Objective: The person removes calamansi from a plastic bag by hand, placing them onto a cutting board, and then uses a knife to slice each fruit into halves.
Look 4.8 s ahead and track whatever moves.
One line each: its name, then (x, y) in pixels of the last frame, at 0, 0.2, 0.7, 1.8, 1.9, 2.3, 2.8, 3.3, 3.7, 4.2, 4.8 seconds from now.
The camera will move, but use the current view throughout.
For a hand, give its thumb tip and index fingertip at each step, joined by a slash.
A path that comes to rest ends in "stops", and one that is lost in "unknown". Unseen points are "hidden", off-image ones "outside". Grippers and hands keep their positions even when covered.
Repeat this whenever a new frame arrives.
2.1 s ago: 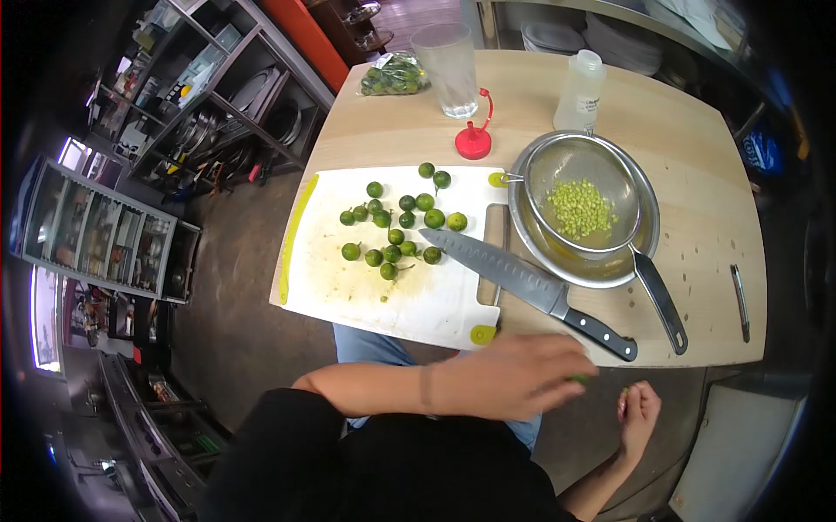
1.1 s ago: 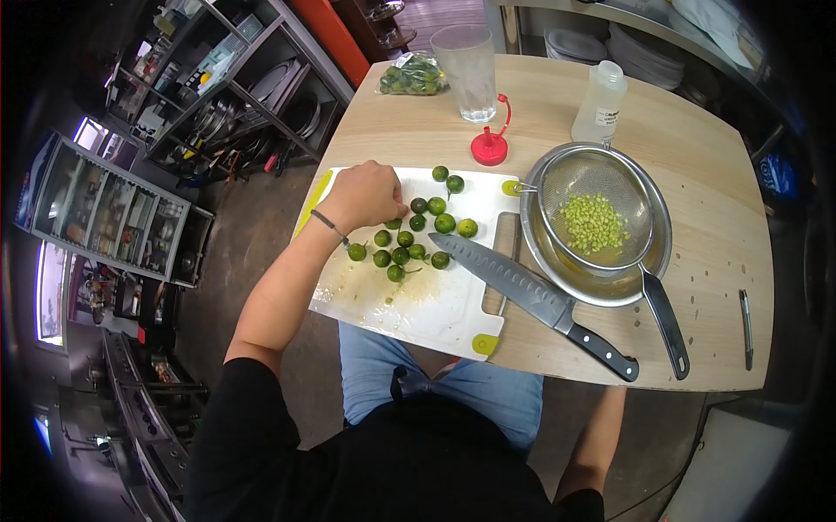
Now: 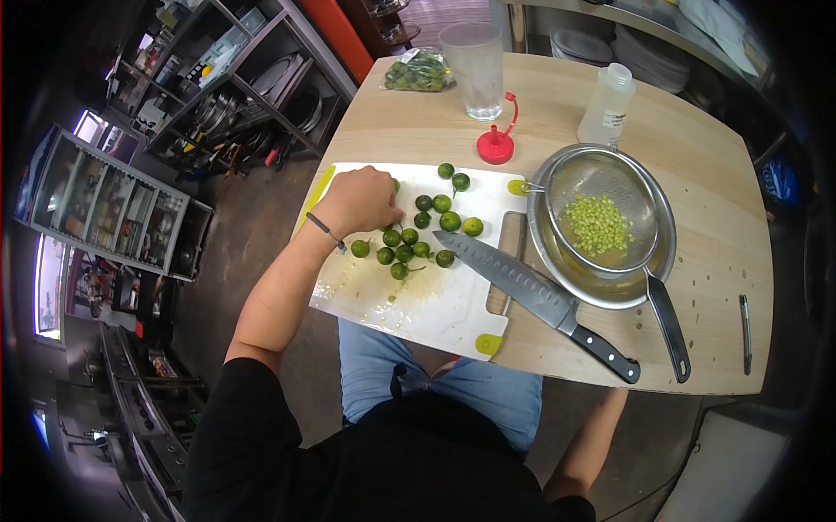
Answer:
chef's knife with black handle: (538, 298) (538, 298) (538, 298) (538, 298) (538, 298) (538, 298) (538, 298) (538, 298) (540, 295) (545, 290) (490, 304)
green calamansi: (400, 270) (400, 270) hidden (393, 277) (395, 282) (412, 268) (327, 265) (338, 258) (338, 258) (323, 273) (344, 271)
left hand: (394, 211)/(382, 208) (397, 214)/(386, 212) (408, 260)/(404, 255) (390, 282)/(400, 266) (392, 287)/(407, 272) (417, 272)/(425, 253) (334, 265)/(334, 251) (347, 260)/(342, 248) (347, 262)/(343, 245) (332, 276)/(322, 264) (351, 274)/(344, 263)
right hand: (637, 338)/(640, 331) (659, 378)/(662, 370) (490, 313)/(484, 291) (407, 290)/(399, 280) (414, 298)/(404, 286) (481, 377)/(483, 371) (640, 334)/(646, 328) (689, 426)/(691, 422) (575, 349)/(585, 319) (573, 343)/(570, 296) (520, 355)/(518, 320)

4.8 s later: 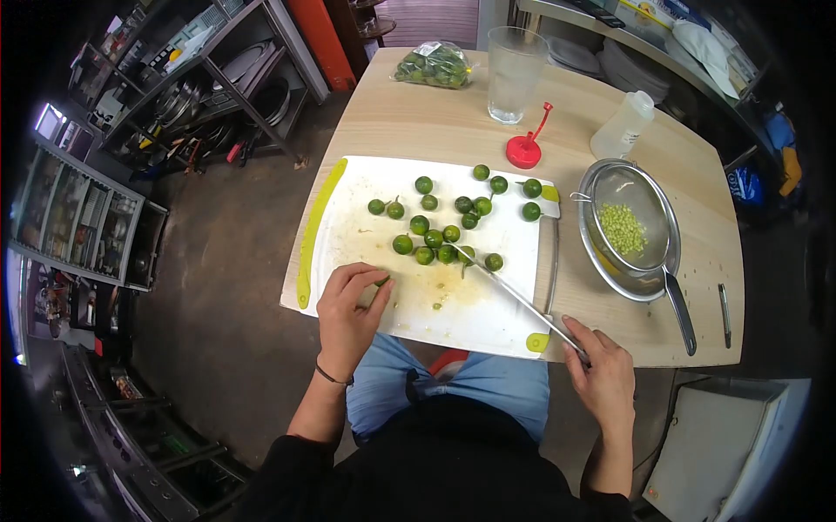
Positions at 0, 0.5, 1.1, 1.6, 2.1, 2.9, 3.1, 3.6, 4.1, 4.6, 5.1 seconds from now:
chef's knife with black handle: (525, 304) (447, 317) (443, 314) (400, 287) (496, 300) (447, 307) (448, 308) (435, 311) (420, 299) (496, 292) (436, 336)
green calamansi: (381, 279) (381, 277) (375, 272) (375, 275) (381, 256) stops
green calamansi: (402, 244) (402, 244) (402, 244) (402, 244) (404, 245) (379, 281) (383, 276) stops
left hand: (387, 282)/(380, 270) (382, 286)/(374, 277) (379, 280)/(373, 272) (379, 285)/(376, 277) (407, 253)/(403, 232) (382, 289)/(374, 276) (384, 284)/(378, 275) (381, 284)/(377, 276) (380, 284)/(374, 277) (376, 229)/(370, 207) (381, 206)/(366, 194)
right hand: (570, 349)/(568, 317) (491, 348)/(502, 348) (487, 344)/(499, 343) (441, 313)/(446, 306) (536, 342)/(548, 342) (494, 344)/(506, 345) (494, 349)/(507, 348) (484, 347)/(491, 344) (473, 335)/(480, 327) (537, 340)/(545, 334) (495, 369)/(506, 364)

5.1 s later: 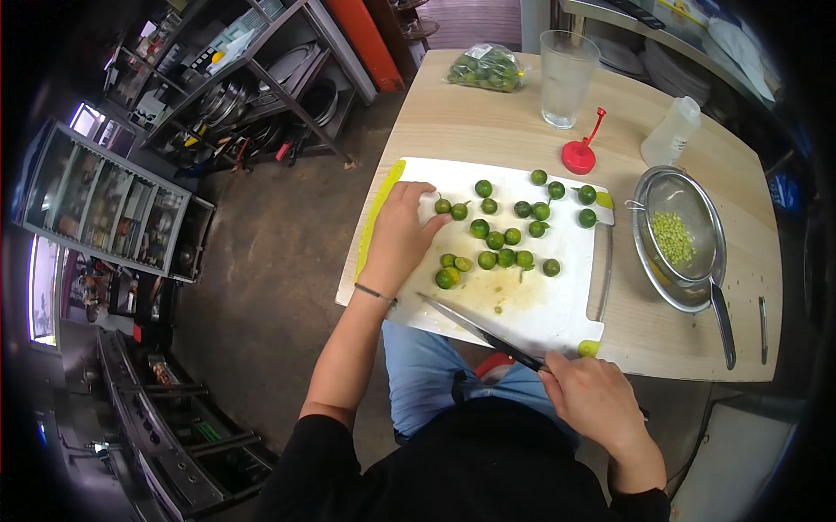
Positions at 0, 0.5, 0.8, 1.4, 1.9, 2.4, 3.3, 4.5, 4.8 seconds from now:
chef's knife with black handle: (490, 339) (515, 314) (495, 310) (481, 305) (478, 302) (488, 283) (506, 317) (475, 288) (466, 284)
green calamansi: (443, 206) (425, 280) (455, 287) hidden hidden (453, 279) (460, 266) stops
green calamansi: (458, 211) (458, 211) (458, 211) (458, 211) (458, 211) (458, 211) (426, 270) (443, 275) (443, 274)
left hand: (441, 208)/(427, 196) (425, 292)/(420, 266) (453, 300)/(452, 282) (450, 295)/(445, 287) (449, 293)/(446, 287) (448, 286)/(442, 282) (430, 275)/(420, 260) (442, 279)/(441, 272) (440, 280)/(441, 272)
right hand: (547, 373)/(558, 370) (559, 353)/(568, 349) (543, 355)/(547, 352) (522, 349)/(528, 343) (515, 331)/(520, 332) (538, 324)/(550, 322) (548, 351)/(558, 348) (521, 321)/(533, 323) (517, 319)/(524, 316)

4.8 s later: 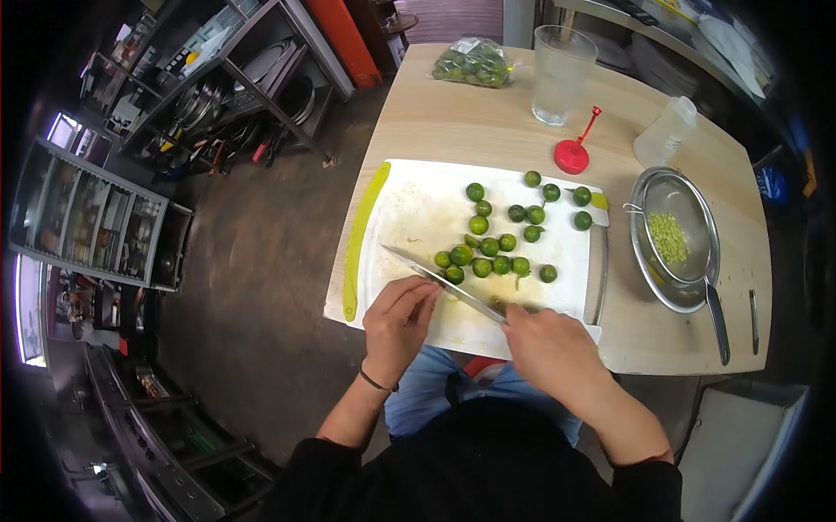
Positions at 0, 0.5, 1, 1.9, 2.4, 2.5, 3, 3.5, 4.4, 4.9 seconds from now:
chef's knife with black handle: (461, 295) (579, 283) (546, 313) (482, 327) (445, 300) (427, 290) (549, 274) (498, 327) (479, 315) (462, 302)
green calamansi: (478, 224) (483, 225) (452, 241) (424, 292) (424, 291) (426, 293) (442, 281) stops
green calamansi: (482, 266) (482, 266) (482, 266) (482, 266) (482, 266) (482, 266) (481, 268) (396, 290) (430, 290) (430, 291)
left hand: (434, 291)/(435, 283) (488, 235)/(484, 221) (457, 251)/(456, 222) (423, 297)/(420, 289) (426, 294)/(420, 289) (424, 295)/(419, 291) (476, 281)/(473, 263) (403, 298)/(390, 287) (429, 294)/(425, 285) (429, 291)/(423, 285)
right hand: (516, 329)/(522, 325) (610, 337)/(616, 339) (593, 363)/(599, 364) (535, 366)/(548, 366) (501, 341)/(507, 338) (486, 325)/(487, 320) (586, 328)/(596, 326) (551, 366)/(560, 357) (531, 353)/(543, 353) (522, 340)/(525, 333)

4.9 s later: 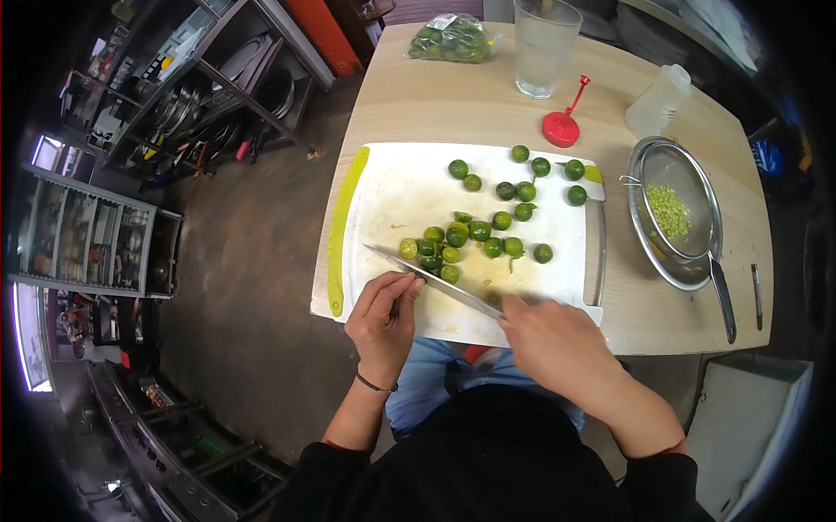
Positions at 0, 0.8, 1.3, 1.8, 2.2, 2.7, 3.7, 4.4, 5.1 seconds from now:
chef's knife with black handle: (452, 290) (574, 281) (483, 312) (482, 308) (465, 303) (480, 308) (486, 326) (477, 309) (484, 304)
green calamansi: (418, 279) (494, 290) stops
green calamansi: (479, 230) (467, 240) (400, 288) (422, 282) (422, 282) (418, 279) (481, 299) stops
green calamansi: (492, 247) (492, 247) (492, 247) (492, 247) (492, 247) (492, 247) (395, 295) (389, 297) (394, 262)
left hand: (417, 279)/(410, 274) (470, 254)/(477, 227) (412, 299)/(400, 266) (418, 292)/(415, 277) (413, 286)/(410, 279) (414, 283)/(410, 275) (410, 306)/(394, 293) (393, 306)/(374, 285) (393, 272)/(385, 248)
right hand: (519, 326)/(521, 319) (615, 338)/(621, 335) (531, 345)/(543, 338) (541, 348)/(557, 346) (527, 340)/(541, 341) (538, 343)/(554, 339) (543, 361)/(557, 357) (535, 346)/(551, 346) (539, 344)/(552, 342)

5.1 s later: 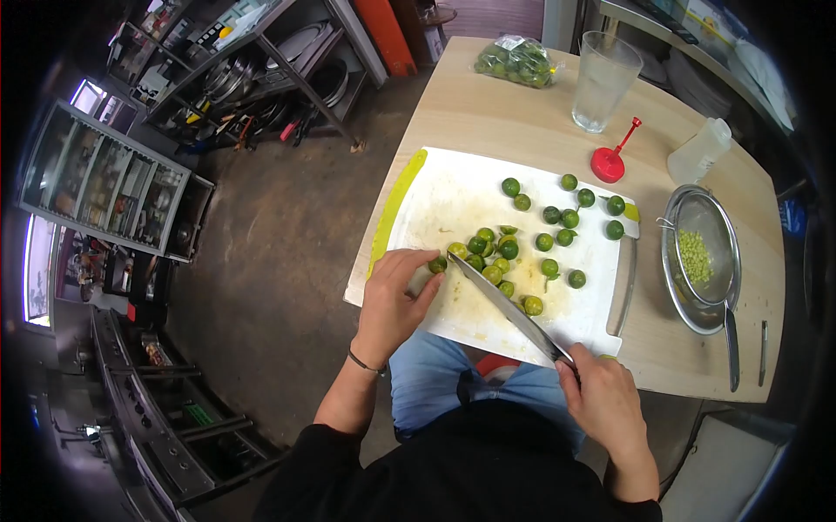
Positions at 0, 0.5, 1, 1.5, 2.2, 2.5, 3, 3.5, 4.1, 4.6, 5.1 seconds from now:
chef's knife with black handle: (517, 317) (510, 325) (492, 323) (513, 306) (500, 323) (505, 321) (516, 325) (499, 325) (453, 279) stops
green calamansi: (438, 264) (431, 280) (432, 283) (437, 284) (443, 285) stops
left hand: (435, 273)/(433, 249) (440, 285)/(434, 270) (434, 288)/(429, 277) (432, 291)/(429, 282) (440, 294)/(440, 284) (443, 290)/(440, 275) (441, 295)/(443, 281) stops
right hand: (562, 362)/(573, 363) (557, 368)/(568, 365) (543, 370)/(554, 370) (557, 356)/(571, 358) (550, 366)/(562, 366) (553, 363)/(565, 364) (561, 364)/(573, 364) (547, 368)/(559, 371) (508, 323)/(512, 322) (508, 331)/(511, 325) (503, 338)/(505, 327)

